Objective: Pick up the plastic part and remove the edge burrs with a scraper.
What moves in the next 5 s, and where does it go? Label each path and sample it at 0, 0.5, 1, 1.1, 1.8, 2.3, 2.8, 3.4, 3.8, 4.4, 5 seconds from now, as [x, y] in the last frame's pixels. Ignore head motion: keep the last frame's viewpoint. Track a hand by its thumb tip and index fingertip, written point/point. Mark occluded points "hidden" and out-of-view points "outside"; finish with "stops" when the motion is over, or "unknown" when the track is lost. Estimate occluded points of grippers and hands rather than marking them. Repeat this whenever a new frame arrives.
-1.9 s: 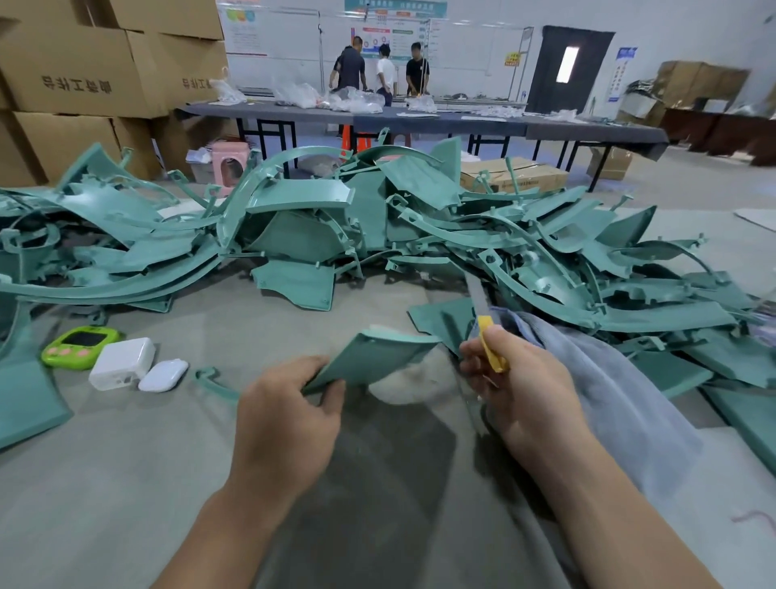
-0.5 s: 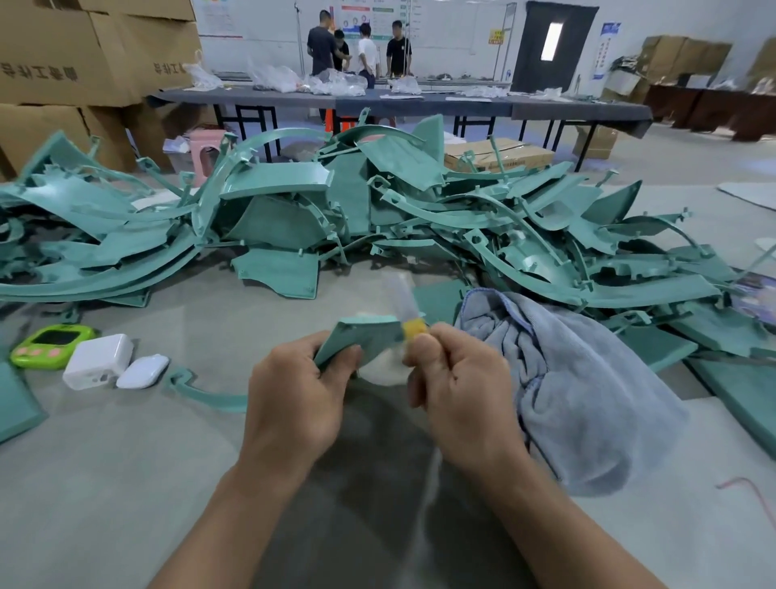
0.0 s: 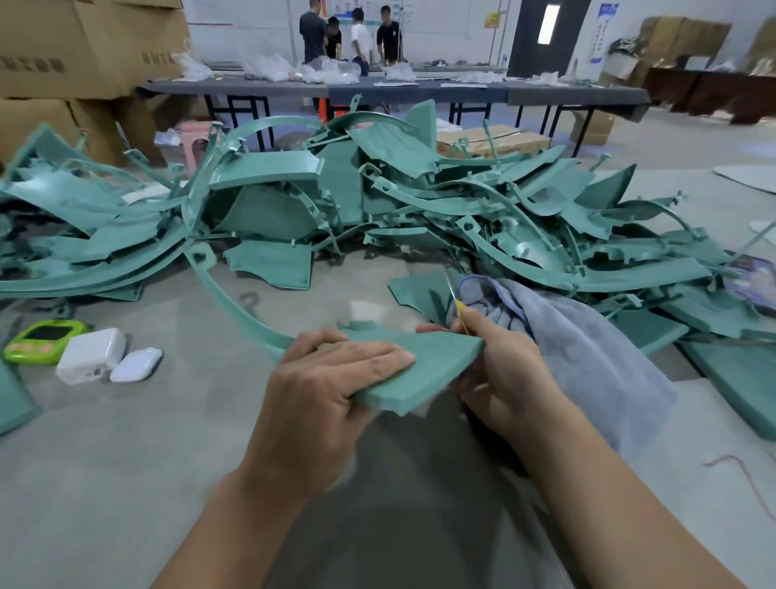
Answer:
teal plastic part with curved arm: [406, 362] [361, 370] [331, 332] [324, 332] [324, 339] [331, 336] [349, 330] [371, 310] [380, 337] [341, 343] [391, 352]
yellow-handled scraper: [460, 306] [433, 313] [394, 323] [365, 347] [363, 352] [390, 331] [426, 311] [469, 290] [442, 287] [432, 298] [424, 299]
left hand: [391, 374]/[410, 351] [297, 412]/[350, 335] [338, 348]/[334, 306] [322, 351]/[321, 314] [319, 359]/[332, 319] [321, 359]/[337, 310] [338, 352]/[287, 269] [302, 321]/[299, 331] [346, 337]/[324, 360] [273, 335]/[272, 330] [344, 347]/[317, 382]
right hand: [452, 306]/[451, 329] [429, 319]/[424, 340] [396, 334]/[400, 364] [370, 356]/[385, 385] [370, 357]/[368, 386] [393, 339]/[390, 375] [424, 324]/[413, 333] [461, 300]/[445, 305] [436, 301]/[421, 311] [435, 305]/[426, 313] [428, 300]/[454, 345]

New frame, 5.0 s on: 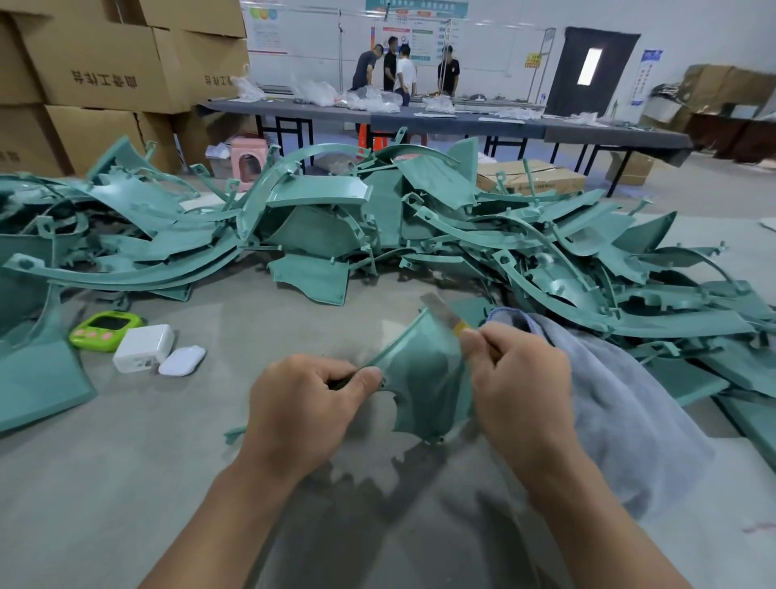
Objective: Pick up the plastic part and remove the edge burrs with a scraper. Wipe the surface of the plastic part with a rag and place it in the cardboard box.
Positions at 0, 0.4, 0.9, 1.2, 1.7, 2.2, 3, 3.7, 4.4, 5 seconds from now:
teal plastic part with curved arm: [422, 374] [422, 378] [430, 382] [438, 318] [385, 340] [421, 354] [400, 364] [389, 364] [288, 341] [366, 362]
yellow-handled scraper: [458, 327] [414, 349] [475, 342] [501, 313] [442, 355] [497, 314] [449, 343] [457, 344] [435, 445] [430, 448]
blue-grey rag: [612, 403] [612, 403] [612, 403] [612, 403] [612, 403] [612, 403] [612, 403] [612, 403] [612, 403] [571, 391]
left hand: [378, 365]/[349, 395] [380, 371]/[352, 392] [375, 371]/[367, 371] [430, 373]/[404, 316] [429, 393]/[363, 303] [397, 382]/[415, 334] [352, 401]/[395, 351] [350, 389]/[390, 339] [269, 334]/[267, 326] [341, 348]/[358, 336]
right hand: [462, 328]/[485, 374] [421, 344]/[449, 386] [465, 337]/[464, 370] [485, 313]/[464, 333] [438, 354]/[447, 390] [499, 320]/[489, 343] [457, 338]/[462, 375] [463, 339]/[469, 383] [420, 390]/[452, 422] [601, 304]/[580, 295]

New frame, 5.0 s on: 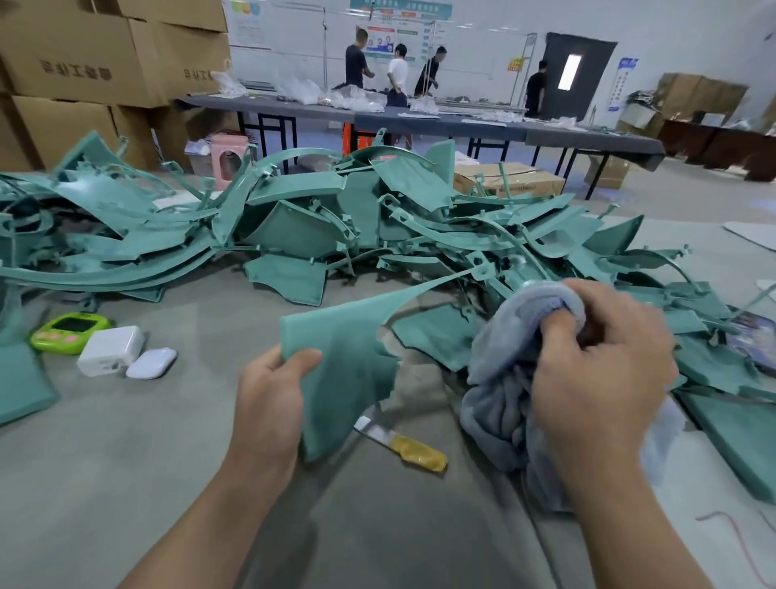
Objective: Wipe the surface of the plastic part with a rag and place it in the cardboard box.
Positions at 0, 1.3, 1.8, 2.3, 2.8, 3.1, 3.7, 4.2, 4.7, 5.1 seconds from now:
teal plastic part with curved arm: [339, 362] [339, 362] [326, 332] [306, 366] [289, 394] [316, 399] [354, 404] [309, 376] [312, 384] [380, 303]
blue-grey rag: [527, 389] [475, 359] [449, 395] [449, 380] [442, 388] [463, 395] [499, 388] [500, 393] [465, 404] [465, 404]
left hand: [314, 349]/[331, 336] [313, 389]/[326, 368] [270, 327]/[318, 347] [257, 337]/[280, 353] [364, 346]/[357, 337] [284, 316]/[374, 349] [331, 417]/[350, 394] [285, 351]/[309, 344] [283, 358]/[317, 347] [368, 358]/[392, 319]
right hand: [564, 304]/[545, 295] [488, 306]/[482, 262] [304, 370]/[287, 361] [480, 312]/[455, 309] [308, 392]/[299, 323] [356, 365]/[331, 317] [416, 316]/[406, 309] [403, 364]/[387, 366] [344, 362]/[333, 350] [434, 330]/[441, 296]

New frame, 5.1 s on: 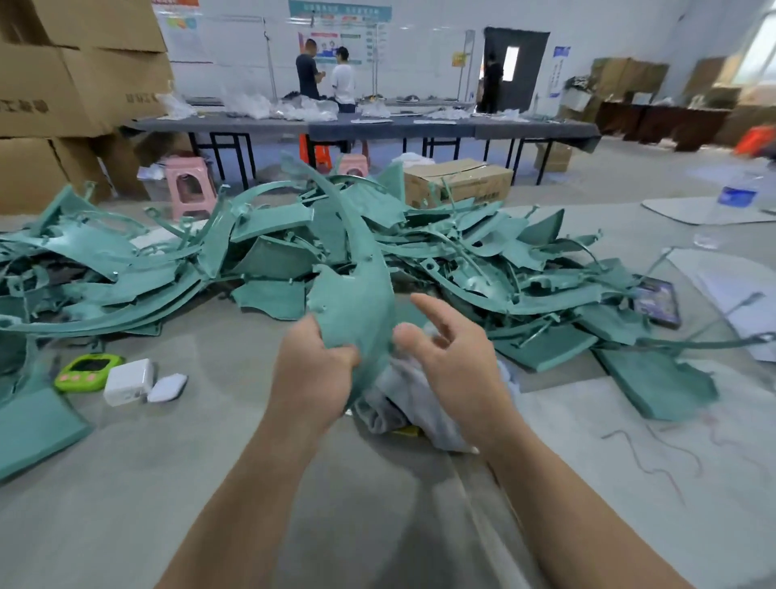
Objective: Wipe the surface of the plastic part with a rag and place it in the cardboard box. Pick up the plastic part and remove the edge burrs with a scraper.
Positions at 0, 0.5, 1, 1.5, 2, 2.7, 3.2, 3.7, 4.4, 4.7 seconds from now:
teal plastic part with curved arm: [354, 313] [666, 515] outside hidden hidden hidden hidden hidden hidden hidden
blue-grey rag: [418, 395] [418, 395] [418, 395] [418, 395] [418, 395] [418, 395] [418, 395] [455, 362] [412, 382] [412, 382]
teal plastic part with curved arm: [564, 298] [564, 298] [564, 298] [564, 298] [564, 298] [564, 298] [554, 290] [548, 230] [372, 242] [337, 294]
left hand: [350, 355]/[364, 324] [627, 458]/[647, 439] outside outside [755, 493]/[751, 536] [282, 363]/[286, 346] [324, 371]/[336, 353] [418, 339]/[417, 312] [358, 308]/[321, 258] [335, 370]/[328, 277]
right hand: [395, 328]/[398, 302] [705, 556]/[671, 500] outside outside [774, 561]/[749, 545] [378, 286]/[366, 280] [468, 293]/[447, 282] [441, 232]/[456, 229] [376, 124]/[365, 114] [406, 178]/[402, 173]

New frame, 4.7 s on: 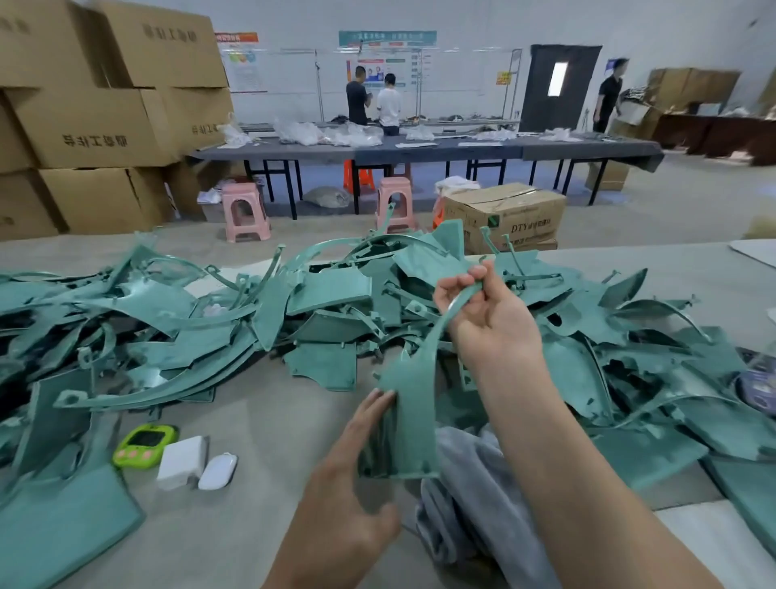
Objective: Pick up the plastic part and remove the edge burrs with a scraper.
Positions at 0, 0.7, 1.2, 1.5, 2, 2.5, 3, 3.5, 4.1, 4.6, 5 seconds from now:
yellow-handled scraper: [456, 544] [456, 544] [456, 544] [456, 544] [450, 540] [453, 537] [385, 476] [386, 472] [386, 471] [390, 455] [402, 444]
blue-grey rag: [479, 500] [505, 489] [548, 485] [560, 476] [589, 478] stops
teal plastic part with curved arm: [406, 413] [278, 459] [301, 474] [309, 476] [318, 483] [324, 490] [333, 491] [338, 495] [335, 495] [339, 495] [347, 518]
left hand: [402, 505]/[396, 389] [276, 495]/[274, 462] [288, 529]/[296, 457] [287, 535]/[297, 457] [287, 554]/[304, 462] [311, 531]/[300, 457] [321, 516]/[311, 453] [311, 517]/[317, 447] [314, 511]/[318, 447] [309, 516]/[324, 446] [295, 554]/[340, 464]
right hand: [480, 265]/[477, 262] [485, 473]/[454, 453] [467, 547]/[463, 548] [503, 496]/[485, 491] [472, 572]/[444, 552] [474, 544]/[452, 538] [388, 495]/[384, 504] [389, 488]/[393, 503] [393, 486]/[400, 502] [396, 468]/[404, 484] [408, 460]/[411, 478]

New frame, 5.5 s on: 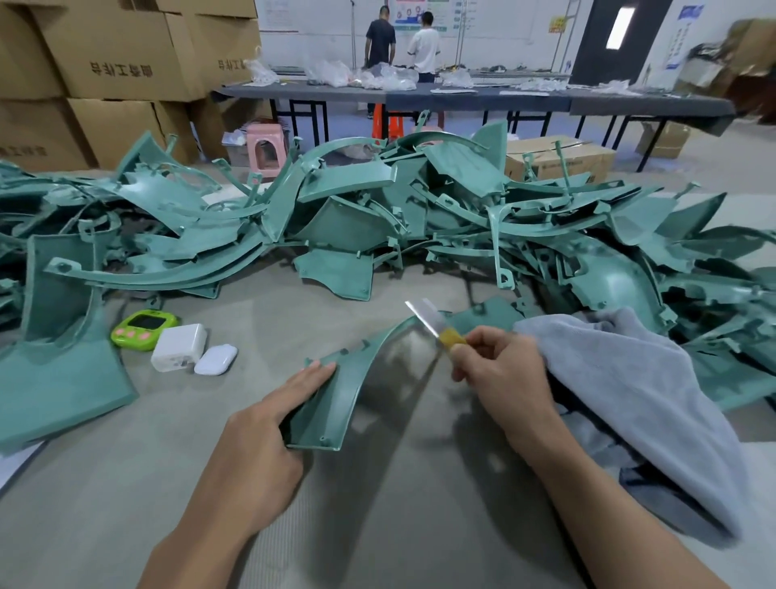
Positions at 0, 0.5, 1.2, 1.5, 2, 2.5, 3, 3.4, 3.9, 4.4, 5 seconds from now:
yellow-handled scraper: [446, 335] [426, 347] [461, 335] [446, 326] [471, 352] [499, 354] [502, 317] [418, 362] [432, 361] [461, 343] [472, 345]
teal plastic part with curved arm: [330, 401] [331, 401] [322, 403] [305, 377] [312, 378] [307, 381] [292, 361] [324, 414] [325, 428] [330, 426] [332, 428]
left hand: [288, 444]/[341, 367] [286, 448]/[340, 365] [279, 448]/[340, 366] [252, 442]/[302, 369] [299, 412]/[287, 362] [287, 412]/[292, 376] [286, 381]/[275, 365] [306, 418]/[321, 406] [308, 423]/[322, 410] [311, 421]/[322, 406] [314, 420]/[323, 404]
right hand: [452, 346]/[452, 361] [432, 355]/[433, 374] [463, 340]/[465, 368] [448, 338]/[450, 358] [469, 351]/[478, 382] [499, 352]/[500, 376] [503, 328]/[506, 359] [426, 367]/[441, 384] [445, 363]/[452, 381] [464, 347]/[471, 368] [480, 348]/[482, 368]

